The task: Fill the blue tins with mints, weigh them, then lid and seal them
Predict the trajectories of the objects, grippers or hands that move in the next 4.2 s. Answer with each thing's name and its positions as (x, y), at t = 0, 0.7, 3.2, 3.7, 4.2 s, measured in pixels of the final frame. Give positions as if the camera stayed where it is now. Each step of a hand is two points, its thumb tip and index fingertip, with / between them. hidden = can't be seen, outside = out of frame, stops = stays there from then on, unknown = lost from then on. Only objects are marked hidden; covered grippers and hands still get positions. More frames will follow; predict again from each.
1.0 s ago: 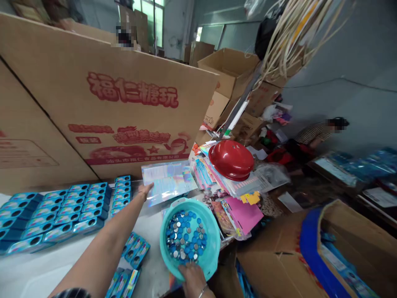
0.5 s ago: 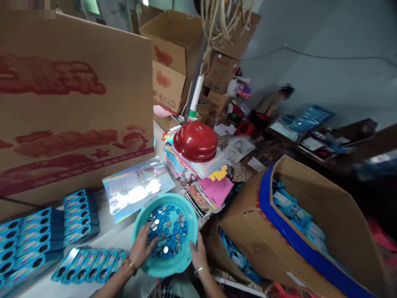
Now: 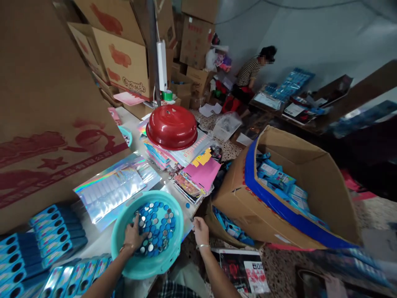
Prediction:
handful of blue round lids: hidden (136, 228) hidden hidden outside
left hand: (145, 231)/(138, 216) (141, 224)/(139, 225) unknown
right hand: (195, 217)/(193, 218) (190, 207)/(189, 209) unknown

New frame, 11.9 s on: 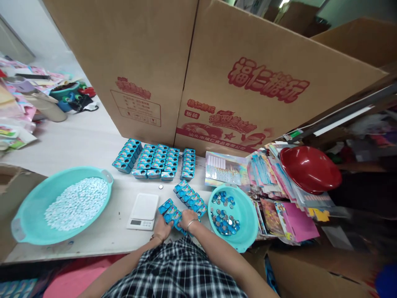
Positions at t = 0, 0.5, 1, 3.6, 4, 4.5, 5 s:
left hand: (172, 221)/(168, 212) (166, 206)/(166, 201) (166, 203)/(169, 203) (164, 208)/(163, 206) (156, 185)/(156, 186) (159, 165)/(156, 165) (160, 161)/(158, 161)
right hand: (178, 227)/(181, 220) (195, 225)/(193, 224) unknown

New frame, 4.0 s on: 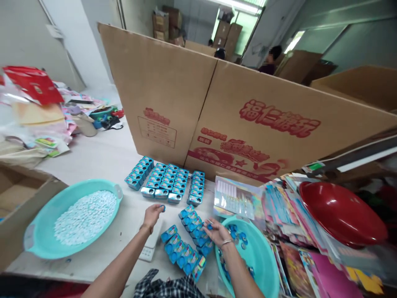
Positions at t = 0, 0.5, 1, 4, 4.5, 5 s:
left hand: (164, 206)/(163, 208) (169, 185)/(166, 184) (170, 181)/(168, 180) (165, 191)/(162, 190) (167, 189)/(165, 194) (171, 192)/(172, 191)
right hand: (206, 227)/(207, 223) (184, 195)/(184, 193) (182, 192)/(184, 190) (177, 196)/(179, 194) unknown

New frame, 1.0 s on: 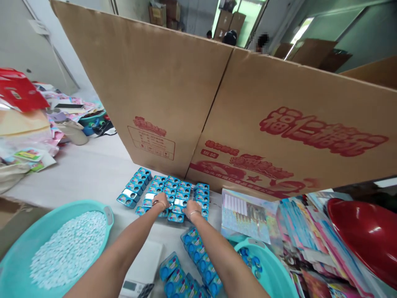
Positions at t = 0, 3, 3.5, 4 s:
left hand: (170, 197)/(168, 195) (164, 211)/(161, 209) (167, 211)/(164, 216) (171, 215)/(173, 213)
right hand: (184, 211)/(186, 208) (179, 217)/(180, 215) unknown

